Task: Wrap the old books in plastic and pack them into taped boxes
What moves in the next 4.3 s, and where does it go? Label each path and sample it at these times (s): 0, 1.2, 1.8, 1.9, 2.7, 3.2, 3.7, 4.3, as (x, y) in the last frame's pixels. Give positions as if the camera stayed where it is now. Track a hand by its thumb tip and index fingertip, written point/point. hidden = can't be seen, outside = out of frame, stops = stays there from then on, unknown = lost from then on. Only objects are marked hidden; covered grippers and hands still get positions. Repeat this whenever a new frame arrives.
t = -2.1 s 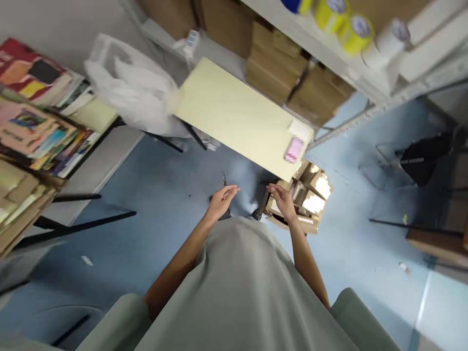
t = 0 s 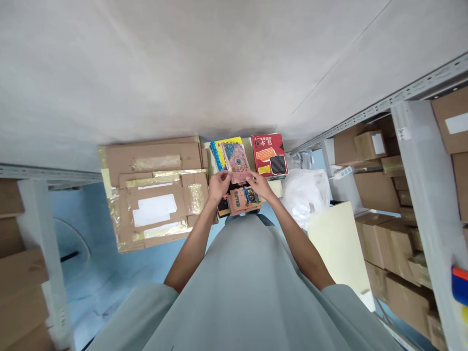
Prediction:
pink illustrated book: (236, 162) (352, 257) (373, 267) (371, 269) (361, 255) (365, 270) (371, 275) (378, 283)
left hand: (232, 172)/(232, 175) (382, 274)/(364, 264) (387, 292)/(387, 285) (395, 285)/(387, 269) (381, 276)/(375, 268) (382, 275)/(372, 255) (389, 284)/(377, 272) (398, 285)/(388, 277)
right hand: (242, 176)/(243, 171) (383, 291)/(368, 283) (405, 294)/(386, 288) (412, 300)/(391, 291) (394, 288)/(377, 270) (406, 304)/(385, 291) (403, 303)/(388, 293) (409, 312)/(400, 299)

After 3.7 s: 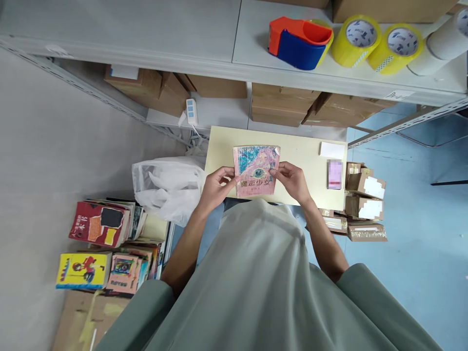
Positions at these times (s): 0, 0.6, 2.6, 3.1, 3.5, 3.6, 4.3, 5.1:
pink illustrated book: (257, 172) (255, 177) (268, 172) (248, 170) (216, 170) (216, 169) (229, 145) (229, 145)
left hand: (243, 177)/(239, 175) (234, 176)/(228, 178) (269, 192)/(280, 189) (238, 171)/(233, 166) (217, 165)/(221, 162) (216, 167)/(219, 164) (199, 165)/(199, 153) (149, 192)/(156, 192)
right hand: (269, 172)/(271, 171) (274, 176)/(271, 167) (261, 172)/(258, 168) (261, 164)/(259, 163) (226, 178)/(219, 180) (224, 175)/(219, 176) (229, 152)/(239, 150) (165, 188)/(172, 185)

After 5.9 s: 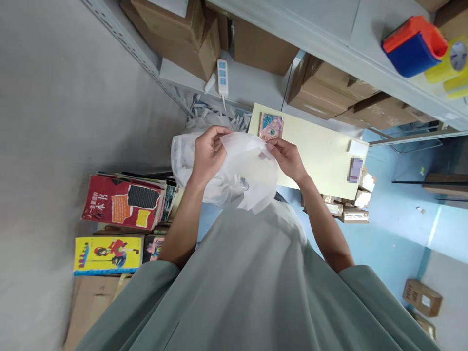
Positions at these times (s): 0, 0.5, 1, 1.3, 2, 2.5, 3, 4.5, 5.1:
pink illustrated book: (271, 128) (271, 128) (271, 128) (271, 128) (271, 128) (271, 128) (271, 128) (274, 131) (330, 155)
translucent white wrapping sheet: (247, 170) (341, 155) (394, 138) (392, 137) (344, 148) (332, 159) (345, 150) (342, 148) (342, 148)
left hand: (233, 137)/(232, 135) (296, 126)/(291, 126) (341, 123)/(335, 124) (347, 122)/(340, 122) (303, 122)/(294, 126) (289, 148)/(284, 150) (312, 154)/(304, 143) (269, 134)/(263, 135) (325, 157)/(312, 159)
right hand: (268, 144)/(263, 149) (298, 159)/(307, 140) (323, 153)/(324, 140) (324, 148)/(336, 137) (326, 157)/(322, 155) (331, 157)/(328, 161) (326, 157)/(329, 150) (319, 167)/(324, 158) (336, 164)/(330, 166)

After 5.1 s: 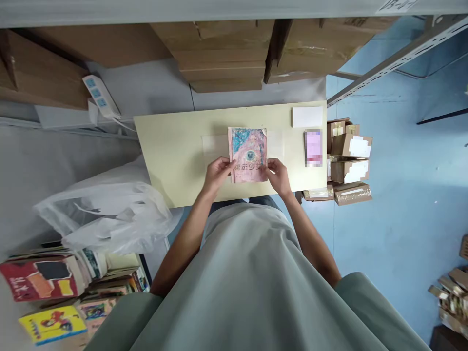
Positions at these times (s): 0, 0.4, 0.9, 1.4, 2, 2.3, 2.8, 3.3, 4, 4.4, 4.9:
pink illustrated book: (248, 154) (254, 155) (254, 155) (252, 155) (249, 150) (250, 153) (250, 153) (242, 156) (223, 158) stops
translucent white wrapping sheet: (221, 149) (221, 149) (235, 154) (230, 156) (229, 151) (227, 154) (225, 156) (215, 158) (217, 160) (216, 157) (220, 156)
left hand: (238, 161)/(232, 165) (246, 161)/(241, 163) (243, 162)/(240, 162) (241, 161)/(238, 162) (256, 164)/(239, 156) (260, 165)/(254, 156) (268, 164)/(263, 155) (238, 170)/(236, 165) (217, 173)/(212, 172) (214, 170)/(207, 163) (213, 164)/(212, 162)
right hand: (260, 164)/(262, 164) (265, 160)/(265, 163) (282, 156)/(285, 157) (277, 154)/(278, 158) (257, 155)/(254, 156) (257, 145)/(256, 142) (259, 145)/(256, 144) (247, 141)/(246, 136) (216, 141)/(214, 135) (231, 154)/(232, 142) (235, 164)/(236, 156)

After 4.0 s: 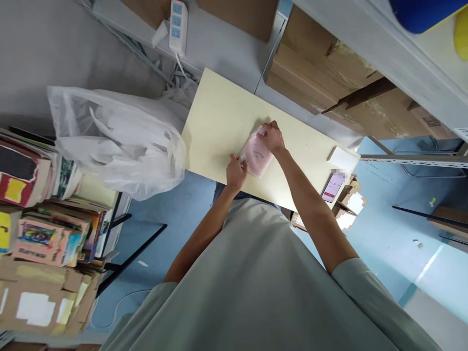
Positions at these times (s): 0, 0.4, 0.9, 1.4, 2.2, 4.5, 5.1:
pink illustrated book: (257, 152) (259, 150) (260, 151) (215, 119) stops
translucent white wrapping sheet: (257, 152) (260, 149) (260, 150) (214, 118) stops
cardboard box with white labels: (38, 305) (38, 305) (38, 305) (38, 305) (38, 305) outside outside
left hand: (244, 162)/(240, 158) (244, 158)/(242, 148) (246, 153)/(246, 150) (200, 122)/(202, 125) (168, 186)/(174, 181) outside outside
right hand: (259, 135)/(259, 128) (268, 154)/(273, 144) (265, 164)/(268, 157) (229, 133)/(227, 125) (222, 170)/(216, 170) outside/(72, 337) (51, 333)/(82, 278)

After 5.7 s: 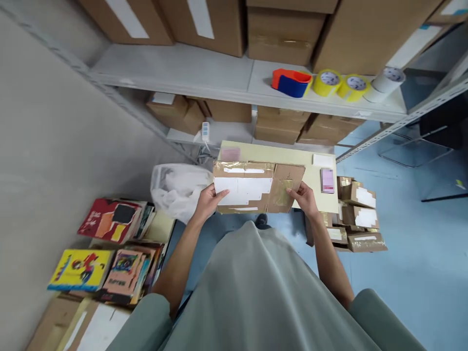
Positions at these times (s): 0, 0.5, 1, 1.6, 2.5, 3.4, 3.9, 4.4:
cardboard box with white labels: (257, 187) (284, 161) (277, 150) (281, 156) (285, 157) (278, 161) stops
left hand: (230, 190)/(227, 184) (260, 167)/(260, 162) (259, 151)/(260, 157) (266, 156)/(262, 162) (270, 161)/(267, 155) (264, 160)/(262, 157) (266, 160)/(265, 157) (268, 125)/(267, 124)
right hand: (287, 189)/(288, 185) (303, 174)/(305, 169) (299, 161)/(298, 160) (297, 161)/(296, 160) (298, 166)/(298, 160) (297, 161)/(295, 161) (297, 162)/(297, 160) (304, 121)/(306, 113)

